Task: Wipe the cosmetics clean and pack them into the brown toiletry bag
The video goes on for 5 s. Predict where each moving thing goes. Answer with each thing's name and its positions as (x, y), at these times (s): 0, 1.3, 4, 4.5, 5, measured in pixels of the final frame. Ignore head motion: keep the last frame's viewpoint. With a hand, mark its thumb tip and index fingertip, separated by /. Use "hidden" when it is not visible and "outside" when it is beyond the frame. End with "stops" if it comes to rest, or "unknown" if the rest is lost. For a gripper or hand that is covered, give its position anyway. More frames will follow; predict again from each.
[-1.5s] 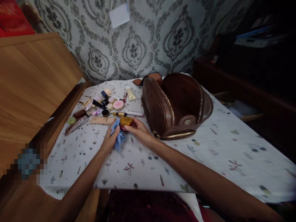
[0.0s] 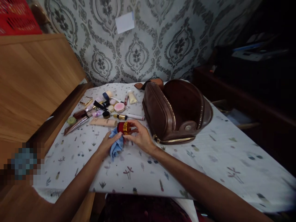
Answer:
blue cleaning cloth: (116, 143) (147, 125) (165, 121) stops
red jar with gold lid: (124, 128) (168, 85) hidden hidden (172, 105)
left hand: (122, 131)/(124, 135) (154, 116)/(156, 113) (167, 123)/(178, 114) stops
right hand: (123, 135)/(125, 122) (163, 96)/(173, 76) unknown

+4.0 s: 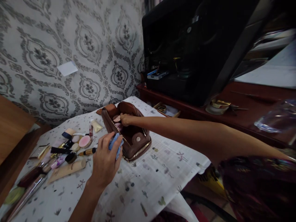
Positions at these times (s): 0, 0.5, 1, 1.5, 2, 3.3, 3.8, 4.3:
blue cleaning cloth: (116, 144) (117, 143) (116, 143) (104, 154) (92, 160) (94, 163) (83, 171) (85, 168)
left hand: (119, 145)/(122, 135) (119, 145)/(123, 135) (118, 147)/(122, 135) (104, 158)/(108, 147) (93, 161)/(95, 155) (94, 162)/(96, 160) (87, 163)/(90, 164) (90, 162)/(91, 160)

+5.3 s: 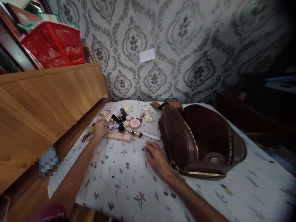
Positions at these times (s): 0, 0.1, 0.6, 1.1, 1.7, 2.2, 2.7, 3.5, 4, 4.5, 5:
blue cleaning cloth: hidden hidden (96, 129) (101, 123) (121, 158) (144, 152) (123, 147) (123, 150) (123, 153) (122, 157) (119, 160)
amber bottle with white cap: hidden hidden hidden (103, 114) (138, 148) (146, 154) (136, 152) (136, 152) (141, 155) (133, 158) (132, 163)
left hand: (107, 122)/(107, 121) (104, 122)/(102, 119) (102, 124)/(101, 122) (106, 116)/(105, 113) (127, 149)/(125, 142) (140, 153)/(147, 150) (125, 145)/(129, 141) (121, 156)/(129, 146) (132, 158)/(141, 152) (118, 159)/(127, 151) (123, 161)/(126, 157)
right hand: (147, 151)/(142, 149) (147, 151)/(143, 149) (147, 151)/(143, 149) (147, 151)/(142, 149) (141, 157)/(140, 143) (141, 157)/(144, 155) (146, 156)/(143, 154) (141, 156)/(142, 152) (140, 159)/(141, 153) (139, 159)/(140, 155) (139, 162)/(138, 157)

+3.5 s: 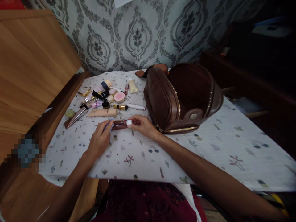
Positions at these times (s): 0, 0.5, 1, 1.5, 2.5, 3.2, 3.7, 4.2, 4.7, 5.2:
blue cleaning cloth: (109, 125) (108, 128) (108, 132) (105, 136) (112, 136) (115, 138) (124, 129) (136, 118) (159, 105) (156, 108)
amber bottle with white cap: (121, 125) (126, 125) (119, 130) (118, 134) (122, 130) (123, 134) (126, 130) (161, 90) (194, 60) (178, 72)
left hand: (107, 131)/(114, 120) (118, 131)/(126, 123) (104, 135)/(112, 125) (109, 135)/(112, 131) (119, 139)/(116, 129) (122, 136)/(121, 133) unknown
right hand: (127, 127)/(128, 123) (125, 129)/(127, 124) (125, 130)/(126, 126) (125, 132)/(124, 128) (126, 129)/(126, 122) (126, 132)/(125, 127) (130, 125)/(129, 119) (178, 75)/(174, 71) (208, 47)/(206, 43) (179, 71)/(179, 67)

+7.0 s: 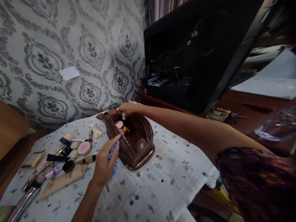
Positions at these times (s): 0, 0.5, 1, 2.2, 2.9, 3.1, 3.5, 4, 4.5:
blue cleaning cloth: (114, 155) (114, 156) (113, 155) hidden hidden hidden (84, 151) (74, 155) (79, 158)
left hand: (118, 146)/(121, 135) (118, 146)/(121, 136) (118, 146)/(121, 135) (91, 161)/(96, 158) (90, 138)/(92, 133) (90, 138)/(93, 133) (88, 140)/(92, 137) (78, 136)/(80, 134) (100, 126)/(92, 125)
right hand: (126, 116)/(123, 115) (123, 118)/(120, 115) (123, 119)/(119, 115) (99, 173)/(96, 173) (103, 167)/(98, 167) (103, 169)/(99, 162) (101, 171)/(99, 167) (103, 172)/(101, 171) (103, 169)/(100, 169)

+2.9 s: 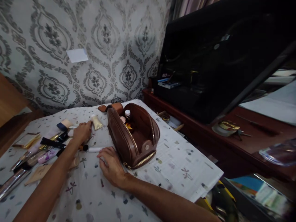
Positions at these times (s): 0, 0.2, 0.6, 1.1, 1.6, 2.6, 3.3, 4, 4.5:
blue cleaning cloth: hidden hidden (82, 141) (71, 142) (76, 147) (91, 160) (81, 169) (90, 169) (86, 166)
pale yellow cream tube: (97, 123) (97, 123) (97, 123) (97, 123) (97, 121) (100, 147) (97, 153) (105, 147) (106, 147)
left hand: (89, 128)/(92, 123) (90, 128)/(93, 123) (88, 130)/(92, 128) (78, 124)/(80, 122) (101, 118)/(93, 115) (90, 137)/(88, 142) (82, 141)/(83, 151) (91, 142)/(96, 154) (94, 145)/(97, 148)
right hand: (101, 161)/(95, 159) (100, 163)/(96, 154) (98, 164)/(96, 160) (100, 166)/(98, 164) (100, 163)/(97, 162) (103, 150)/(101, 146) (102, 153)/(101, 155) (97, 159)/(100, 155) (100, 156)/(100, 153)

